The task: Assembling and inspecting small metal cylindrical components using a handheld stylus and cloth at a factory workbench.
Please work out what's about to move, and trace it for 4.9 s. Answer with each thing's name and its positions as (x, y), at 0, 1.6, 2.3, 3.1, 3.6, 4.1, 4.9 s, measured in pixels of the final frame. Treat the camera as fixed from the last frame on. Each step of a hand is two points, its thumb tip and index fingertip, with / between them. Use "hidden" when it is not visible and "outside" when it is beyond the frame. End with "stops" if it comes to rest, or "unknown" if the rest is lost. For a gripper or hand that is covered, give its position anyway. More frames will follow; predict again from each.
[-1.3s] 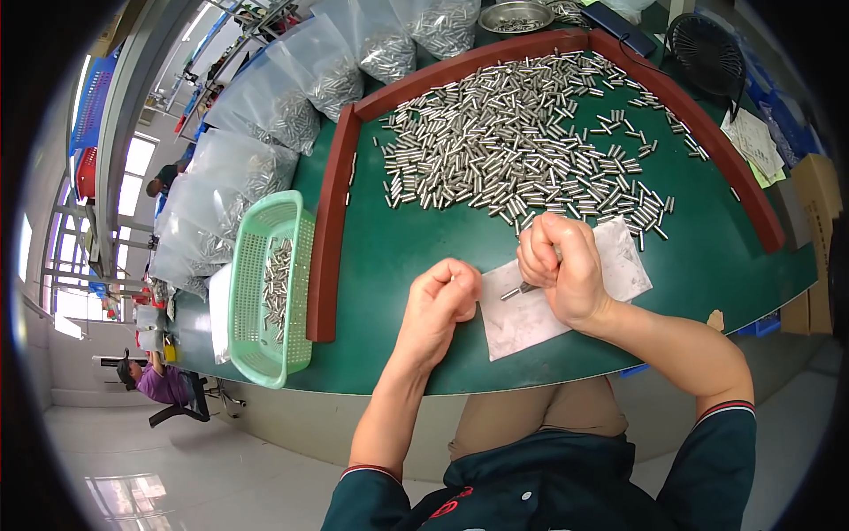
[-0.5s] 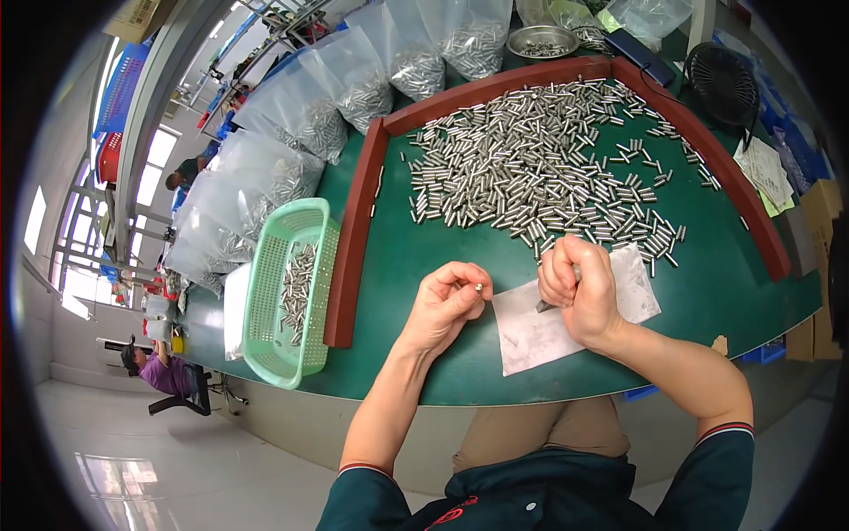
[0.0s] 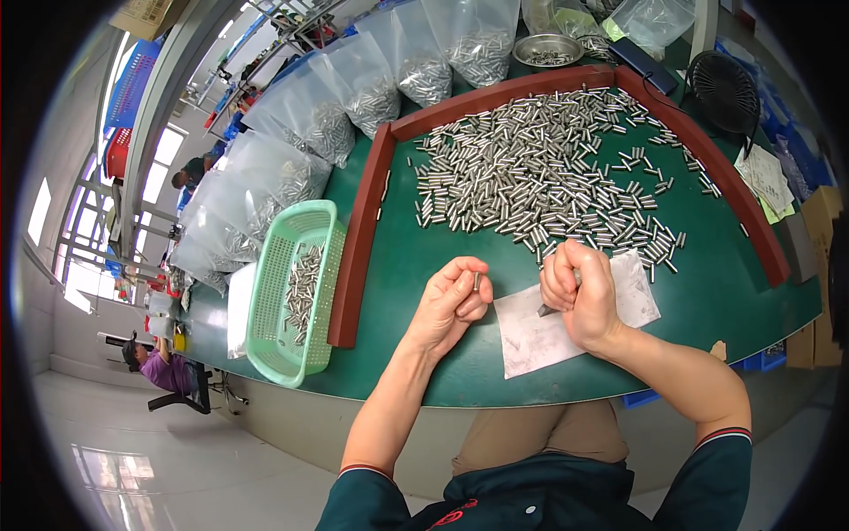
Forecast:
small metal cylinder: hidden hidden (476, 231) (492, 267) (477, 248) (476, 248) (525, 314)
left hand: (464, 274)/(479, 271) (455, 225)/(449, 230) (480, 238)/(469, 235) (488, 272)/(479, 268) (473, 250)/(482, 250) (475, 250)/(484, 253) (517, 321)/(507, 316)

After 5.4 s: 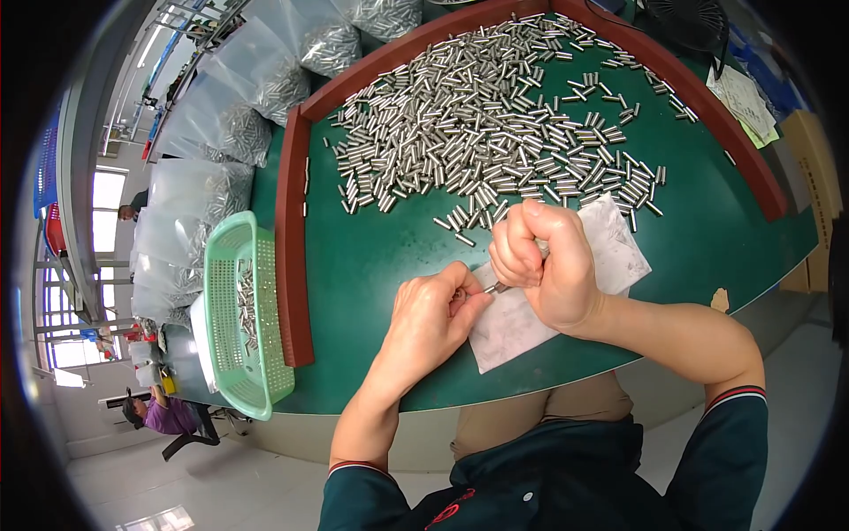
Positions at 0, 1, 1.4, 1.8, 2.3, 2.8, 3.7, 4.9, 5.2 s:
metal stylus tool: (520, 270) (524, 267) (523, 261) (525, 266) (522, 266) (528, 263) (527, 247) (512, 271) (479, 483)
small metal cylinder: (487, 291) (454, 259) (440, 272) hidden hidden hidden hidden hidden hidden
left hand: (479, 299)/(465, 300) (445, 263)/(451, 262) (471, 269)/(465, 273) (226, 287)/(235, 288) (461, 290)/(460, 284) (486, 282)/(482, 284) (335, 476)/(333, 479) (400, 208)/(395, 199) (416, 218)/(414, 212)

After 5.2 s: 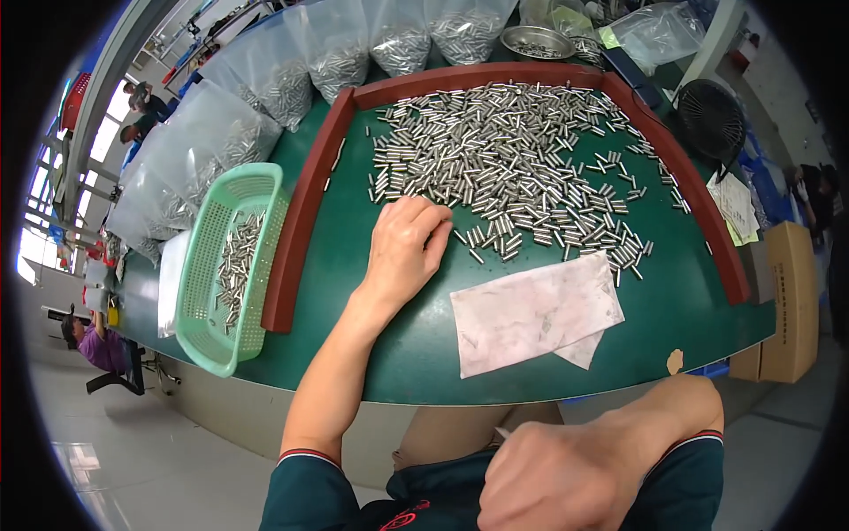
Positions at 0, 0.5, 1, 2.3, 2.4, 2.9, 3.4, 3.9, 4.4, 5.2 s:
metal stylus tool: (507, 437) (552, 398) (565, 280) outside outside outside outside (517, 486) (562, 403) (539, 277)
right hand: outside (550, 490)/(514, 515) (521, 267)/(511, 274) unknown

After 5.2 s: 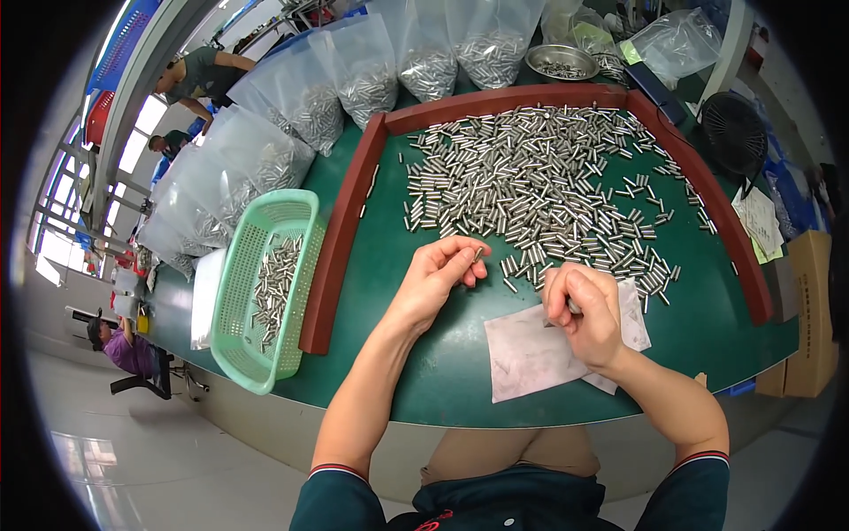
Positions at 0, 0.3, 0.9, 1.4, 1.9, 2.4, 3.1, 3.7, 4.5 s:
small metal cylinder: (478, 254) (475, 254) (521, 321) (524, 320) (524, 321) (524, 322) (524, 322) (513, 301) (492, 278)
left hand: (474, 251)/(486, 253) (471, 249)/(482, 254) (517, 328)/(514, 319) (516, 327)/(508, 322) (516, 328)/(508, 324) (516, 328)/(507, 324) (517, 326)/(506, 323) (510, 309)/(503, 299) (484, 267)/(502, 271)
right hand: (566, 277)/(554, 316) (569, 270)/(557, 312) (602, 250)/(594, 310) (598, 245)/(592, 303) (594, 246)/(590, 304) (594, 248)/(589, 304) (577, 254)/(575, 309) (594, 255)/(592, 310) unknown

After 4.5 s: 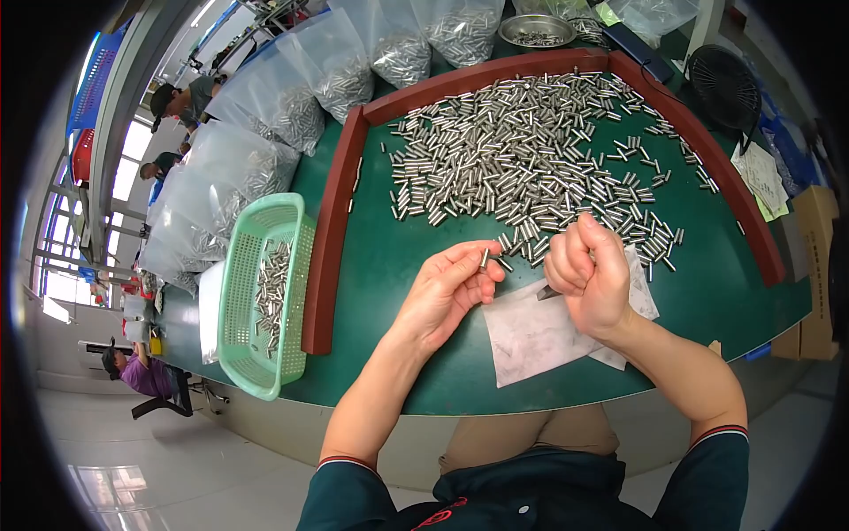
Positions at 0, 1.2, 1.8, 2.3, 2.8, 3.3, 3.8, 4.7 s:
small metal cylinder: hidden hidden hidden (486, 250) (488, 258) (526, 302) (524, 303) (513, 287)
left hand: (475, 249)/(494, 251) (467, 246)/(480, 241) (482, 253)/(482, 241) (480, 251)/(480, 251) (479, 257)/(489, 256) (515, 308)/(507, 304) (515, 307)/(506, 304) (503, 292)/(498, 292)

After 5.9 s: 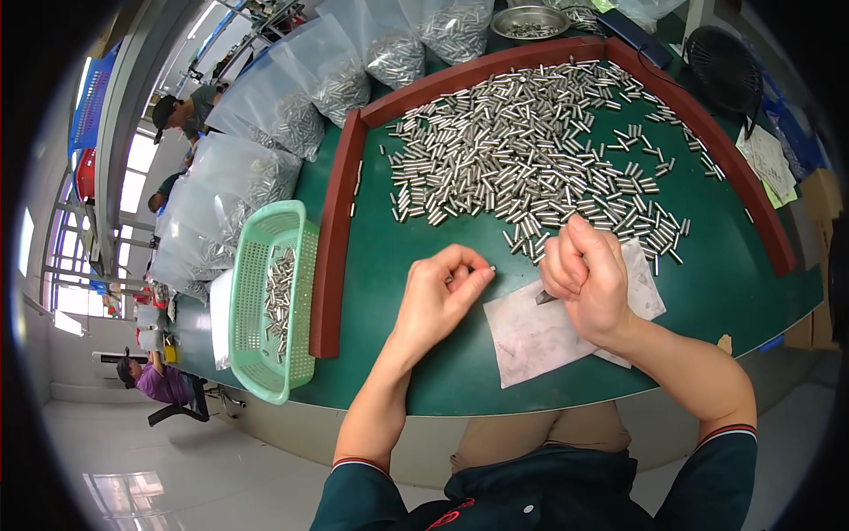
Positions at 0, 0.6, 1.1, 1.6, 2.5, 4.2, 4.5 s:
small metal cylinder: (492, 269) (528, 309) (528, 309) hidden hidden hidden hidden
left hand: (482, 277)/(475, 275) (519, 315)/(510, 312) (520, 315)/(510, 313) (523, 312)/(510, 313) (468, 242)/(473, 261) (489, 263)/(497, 253) (489, 264)/(499, 258)
right hand: (573, 219)/(584, 277) (573, 228)/(583, 291) (572, 232)/(581, 295) (556, 258)/(564, 307) (567, 228)/(580, 288) (568, 219)/(581, 277) (568, 222)/(579, 279)

